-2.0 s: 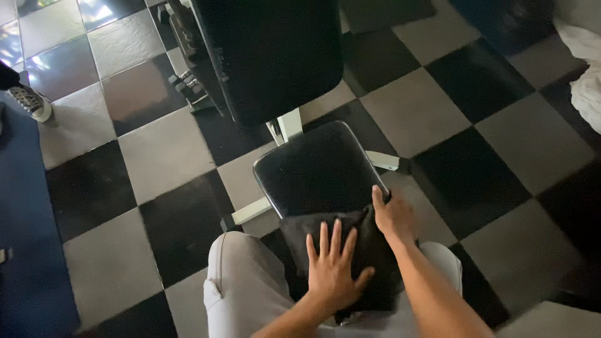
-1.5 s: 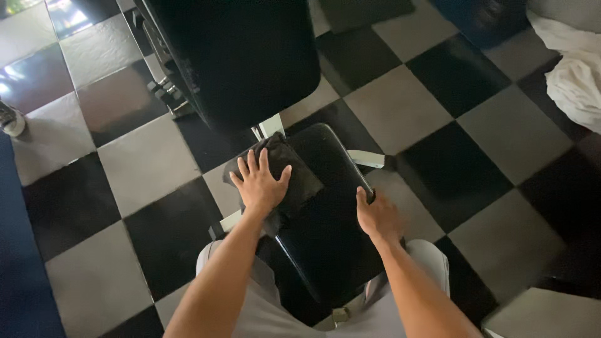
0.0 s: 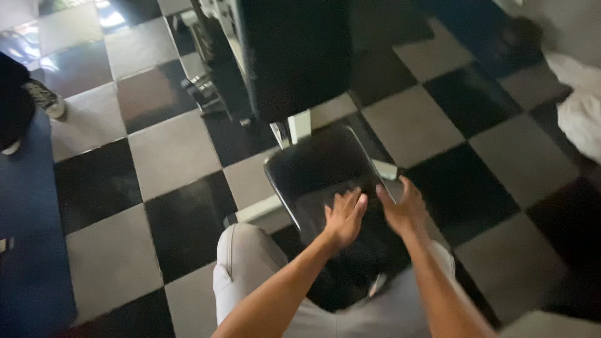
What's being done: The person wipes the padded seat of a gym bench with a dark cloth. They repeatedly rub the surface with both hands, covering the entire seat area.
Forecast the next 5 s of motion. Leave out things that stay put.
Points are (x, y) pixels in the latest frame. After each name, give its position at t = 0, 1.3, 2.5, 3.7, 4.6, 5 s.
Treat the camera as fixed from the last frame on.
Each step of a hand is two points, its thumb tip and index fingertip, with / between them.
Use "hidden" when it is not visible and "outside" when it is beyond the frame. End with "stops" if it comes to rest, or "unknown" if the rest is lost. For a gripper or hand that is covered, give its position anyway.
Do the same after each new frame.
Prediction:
dark cloth: (346, 225) (343, 156) (348, 195) (346, 214) (350, 235) (352, 243)
left hand: (365, 198)/(360, 190) (272, 174)/(282, 193) (275, 175)/(282, 194) (274, 174)/(281, 194) (275, 173)/(282, 192) (275, 175)/(275, 195)
right hand: (379, 189)/(401, 179) (325, 152)/(346, 136) (320, 184)/(337, 163) (321, 208)/(327, 185) (362, 220)/(367, 210) (380, 227)/(397, 218)

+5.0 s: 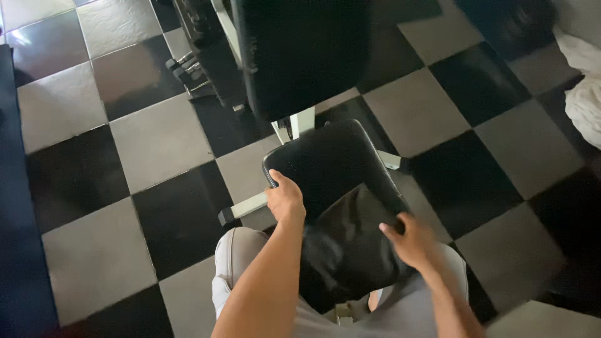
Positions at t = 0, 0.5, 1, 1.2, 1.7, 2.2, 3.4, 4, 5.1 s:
dark cloth: (352, 242) (402, 167) (373, 230) (372, 233) (371, 233) (352, 244) (362, 183) (367, 206) (368, 203)
right hand: (383, 227)/(400, 215) (381, 215)/(383, 199) (355, 280)/(348, 272) (351, 296)/(356, 274) (369, 299)/(359, 284) (380, 275)/(365, 266) (328, 184)/(340, 159) (360, 199)/(347, 185) (361, 201)/(372, 199)

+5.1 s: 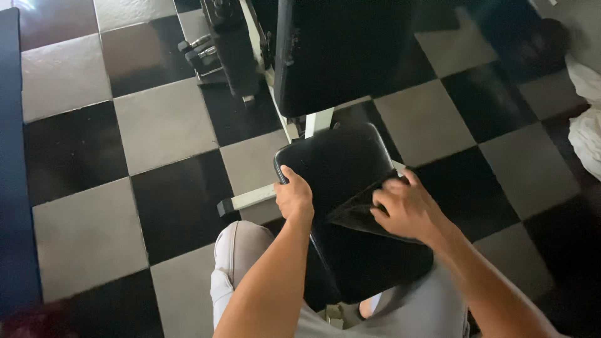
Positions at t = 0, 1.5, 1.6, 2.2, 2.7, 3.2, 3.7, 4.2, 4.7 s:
dark cloth: (377, 211) (365, 242) (364, 238) (363, 240) (363, 249) (377, 221) (380, 226) (376, 220) (366, 228)
right hand: (371, 209)/(382, 207) (341, 255)/(341, 232) (357, 217)/(358, 205) (375, 294)/(376, 292) (338, 245)/(353, 215) (354, 200)/(362, 184) (344, 306)/(354, 277) (340, 253)/(339, 250) (353, 233)/(355, 216)

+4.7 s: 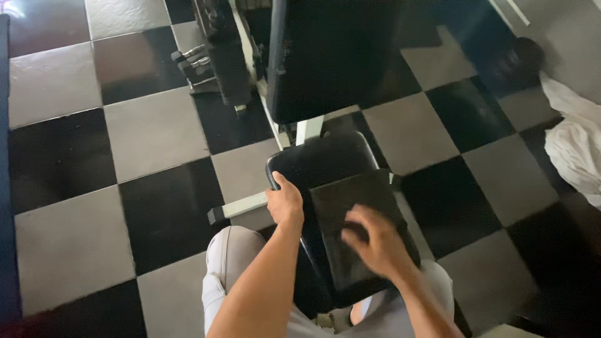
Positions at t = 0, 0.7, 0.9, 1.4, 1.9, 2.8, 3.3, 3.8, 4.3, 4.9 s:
dark cloth: (359, 228) (351, 176) (349, 202) (343, 237) (339, 244) (331, 232) (359, 222) (328, 204) (334, 201) (319, 203)
left hand: (273, 174)/(273, 191) (274, 174)/(280, 191) (273, 173)/(280, 192) (277, 174)/(280, 192) (260, 170)/(267, 182) (266, 162)/(264, 168) (262, 166)/(270, 179) (255, 172)/(264, 173) (266, 165)/(267, 169) (262, 170)/(279, 171)
right hand: (346, 234)/(347, 218) (325, 166)/(342, 146) (317, 194)/(331, 173) (307, 231)/(324, 206) (308, 248)/(323, 217) (299, 243)/(307, 213) (332, 225)/(340, 198) (301, 225)/(302, 193) (302, 215)/(306, 188) (300, 211)/(297, 185)

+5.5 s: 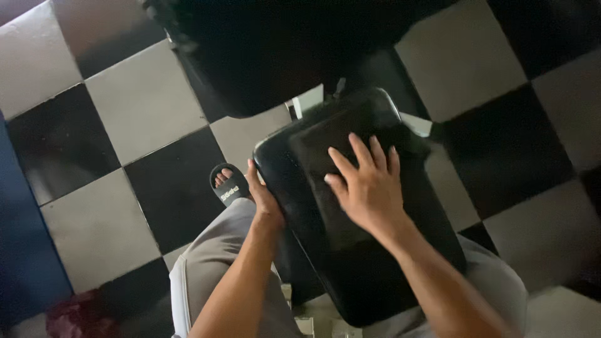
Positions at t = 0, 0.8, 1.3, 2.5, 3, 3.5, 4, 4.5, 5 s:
dark cloth: (355, 174) (338, 167) (302, 173) (321, 199) (356, 198) (385, 196) (349, 219) (336, 233) (371, 240)
left hand: (248, 152)/(285, 159) (241, 161)/(290, 160) (237, 164)/(278, 156) (249, 165)/(293, 157) (237, 153)/(293, 153) (247, 161)/(291, 154) (253, 157)/(293, 152) (251, 159)/(292, 148) (251, 158)/(291, 155)
right hand: (331, 179)/(332, 153) (307, 186)/(313, 151) (274, 196)/(278, 159) (286, 223)/(298, 184) (325, 218)/(332, 181) (366, 199)/(377, 160) (324, 238)/(330, 198) (315, 257)/(319, 219) (338, 259)/(348, 219)

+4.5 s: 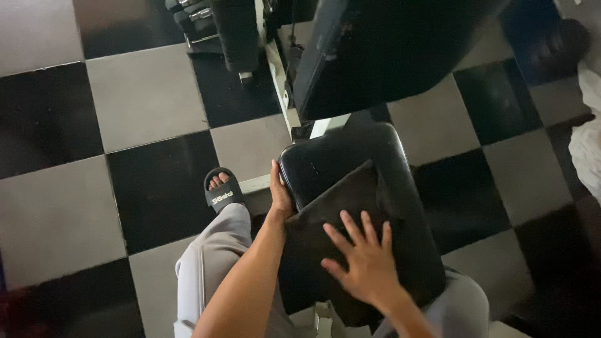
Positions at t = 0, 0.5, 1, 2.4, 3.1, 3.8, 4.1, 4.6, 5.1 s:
dark cloth: (343, 239) (369, 251) (380, 243) (359, 264) (390, 265) (399, 277) (359, 280) (383, 256) (402, 220)
right hand: (323, 259)/(326, 226) (338, 265)/(349, 231) (342, 233)/(364, 201) (330, 283)/(332, 246) (365, 277)/(378, 242) (374, 273)/(399, 247) (327, 301)/(333, 266) (340, 257)/(363, 223) (380, 203)/(405, 182)

